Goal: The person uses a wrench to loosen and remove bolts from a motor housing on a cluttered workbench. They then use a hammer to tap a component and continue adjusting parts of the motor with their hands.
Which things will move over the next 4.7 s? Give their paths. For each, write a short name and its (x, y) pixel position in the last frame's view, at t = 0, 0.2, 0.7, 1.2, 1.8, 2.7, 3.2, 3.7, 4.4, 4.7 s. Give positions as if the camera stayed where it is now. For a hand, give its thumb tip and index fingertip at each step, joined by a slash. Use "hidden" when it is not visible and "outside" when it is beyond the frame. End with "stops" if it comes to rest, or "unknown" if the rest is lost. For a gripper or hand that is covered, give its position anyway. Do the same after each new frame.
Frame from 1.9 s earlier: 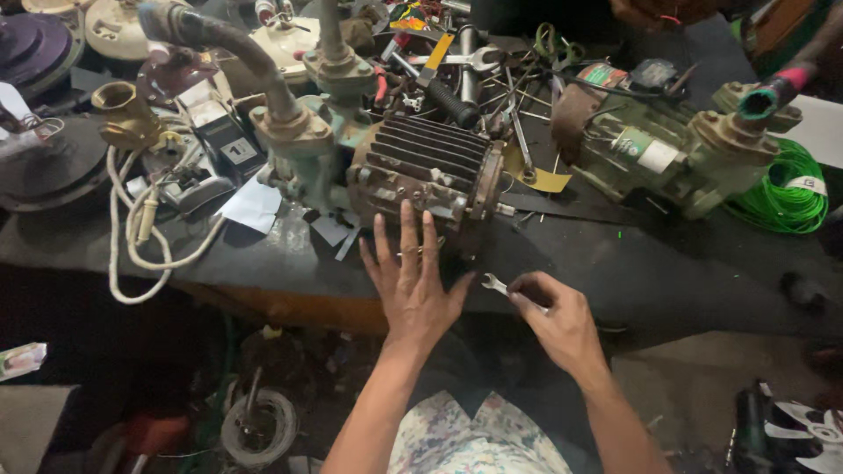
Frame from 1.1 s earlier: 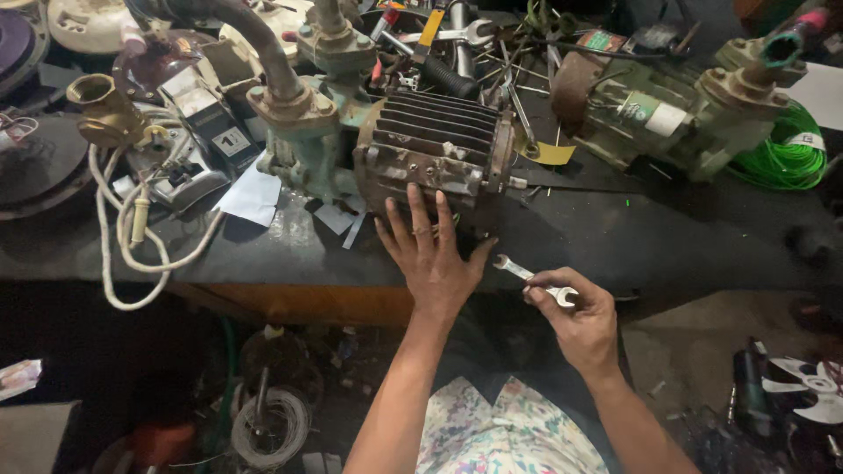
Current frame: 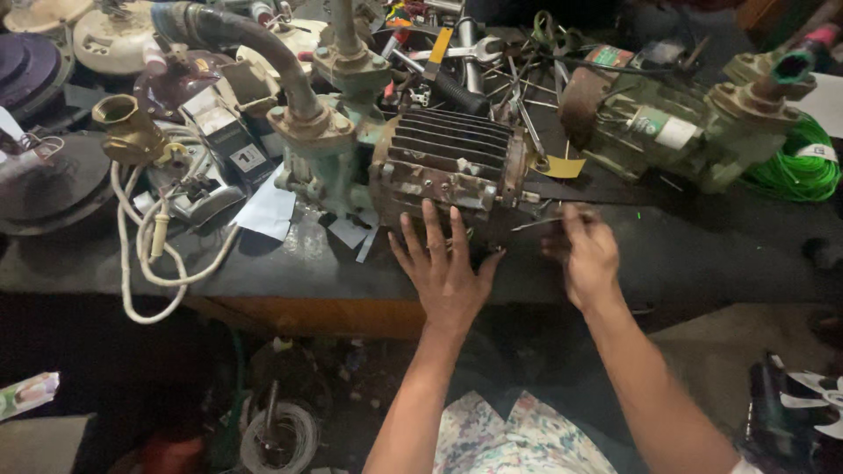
small silver open-end wrench: (551, 220) (540, 271) (516, 274) (563, 250) (501, 286) (518, 279) (536, 238) (530, 275) (530, 221) (540, 270)
right hand: (566, 204)/(556, 211) (536, 279)/(541, 270) (507, 290)/(511, 280) (562, 248)/(558, 250) (495, 301)/(498, 291) (507, 297)/(514, 284) (530, 234)/(529, 229) (523, 279)/(528, 271) (549, 204)/(535, 219) (536, 274)/(537, 271)

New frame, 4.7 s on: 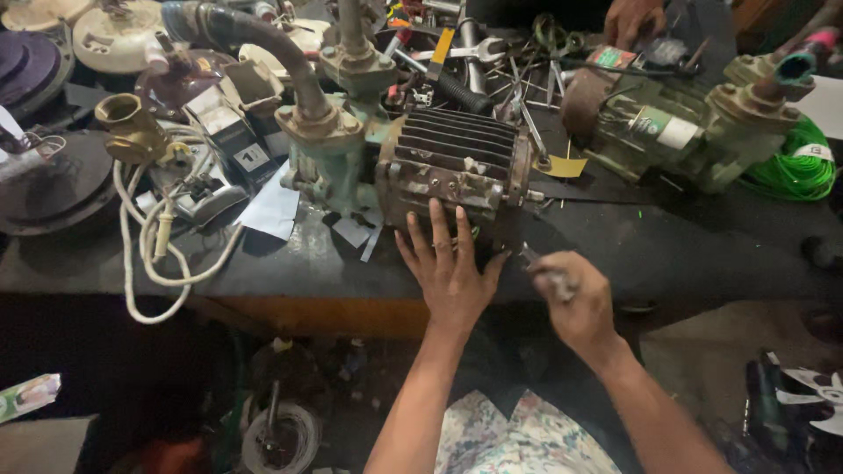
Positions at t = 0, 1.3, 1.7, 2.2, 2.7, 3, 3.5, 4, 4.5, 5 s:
small silver open-end wrench: (545, 271) (518, 281) (535, 227) (522, 282) (535, 237) (567, 236) (522, 275) (567, 254) (521, 286) (514, 285)
right hand: (541, 276)/(542, 272) (504, 291)/(511, 280) (545, 209)/(533, 228) (509, 295)/(517, 283) (538, 226)/(531, 236) (559, 232)/(551, 235) (512, 282)/(520, 270) (563, 255)/(557, 254) (507, 296)/(516, 287) (517, 299)/(511, 288)

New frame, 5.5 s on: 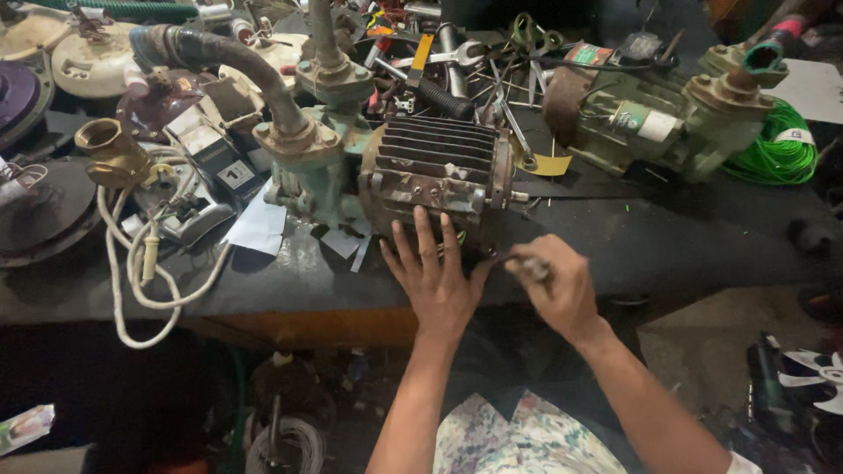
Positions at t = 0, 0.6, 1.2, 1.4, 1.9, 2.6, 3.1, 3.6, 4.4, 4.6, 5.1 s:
small silver open-end wrench: (520, 263) (525, 225) (505, 283) (497, 289) (496, 283) (518, 229) (528, 231) (517, 288) (494, 286) (493, 285) (507, 268)
right hand: (509, 264)/(515, 256) (531, 217)/(522, 226) (498, 302)/(501, 287) (503, 304)/(495, 293) (493, 302)/(493, 285) (513, 224)/(510, 231) (535, 229)/(532, 230) (505, 300)/(512, 286) (488, 309)/(491, 291) (485, 310)/(486, 296) (489, 271)/(496, 264)

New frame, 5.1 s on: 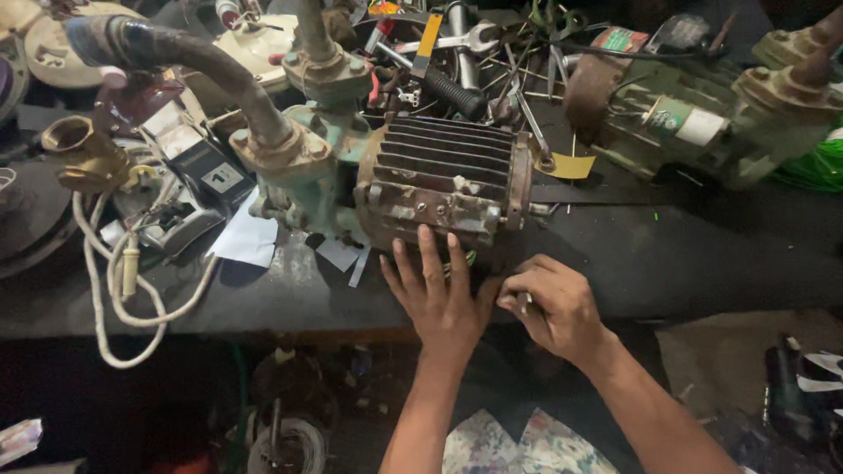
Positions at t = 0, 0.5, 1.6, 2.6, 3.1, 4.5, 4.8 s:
small silver open-end wrench: (519, 294) (525, 311) (516, 300) (511, 314) stops
left hand: (496, 271)/(451, 236) (509, 276)/(446, 235) (503, 273)/(454, 237) (506, 280)/(456, 240) (500, 277)/(453, 244) (263, 60)/(75, 9) (274, 59)/(138, 11)
right hand: (498, 296)/(507, 288) (512, 333)/(522, 322) (499, 303)/(512, 291) (514, 335)/(513, 327) (508, 334)/(506, 316) (520, 334)/(509, 319) (507, 339)/(509, 322)

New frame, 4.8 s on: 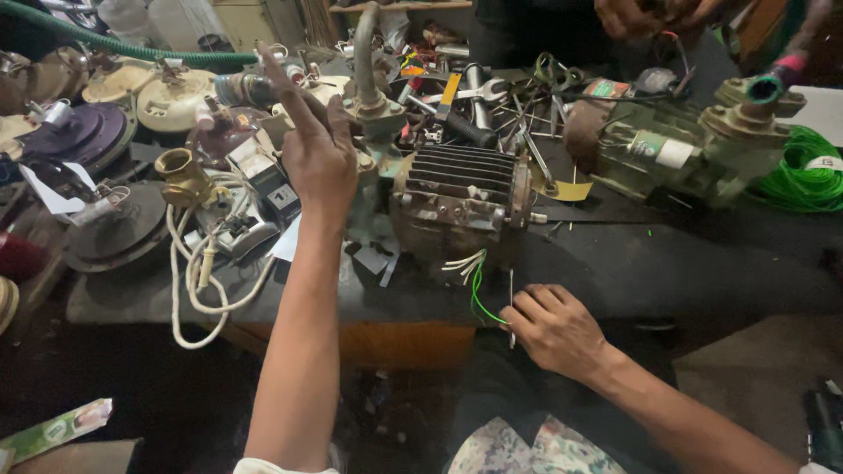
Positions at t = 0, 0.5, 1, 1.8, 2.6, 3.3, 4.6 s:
small silver open-end wrench: (511, 307) (508, 301) (526, 226) (530, 261) (520, 240) (509, 232) (510, 232)
finned pump motor with curved pipe: (421, 192) (420, 190) (420, 181) (414, 170) (408, 167) stops
left hand: (335, 96)/(259, 65) (325, 88)/(264, 49) (328, 42)/(284, 6) (331, 28)/outside (331, 34)/outside stops
right hand: (508, 324)/(509, 309) (499, 321)/(505, 305) (512, 227)/(513, 231) (520, 281)/(525, 270) (527, 236)/(510, 230) (519, 229)/(503, 217) (519, 228)/(501, 220)

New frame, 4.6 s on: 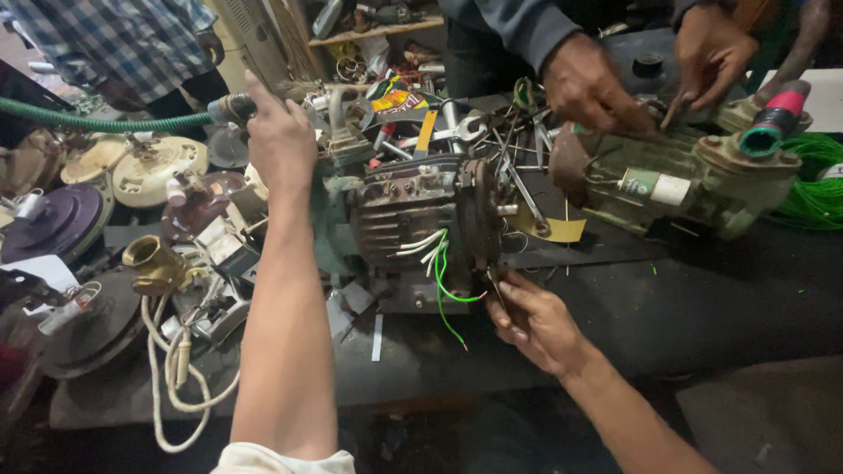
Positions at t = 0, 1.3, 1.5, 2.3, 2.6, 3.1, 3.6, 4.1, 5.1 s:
right hand: (510, 288)/(490, 281) (502, 290)/(494, 294) (500, 304)/(501, 315) (500, 286)/(486, 288) (500, 308)/(489, 304) (507, 281)/(490, 289) (499, 312)/(483, 307) (507, 283)/(493, 290) (506, 278)/(491, 284)

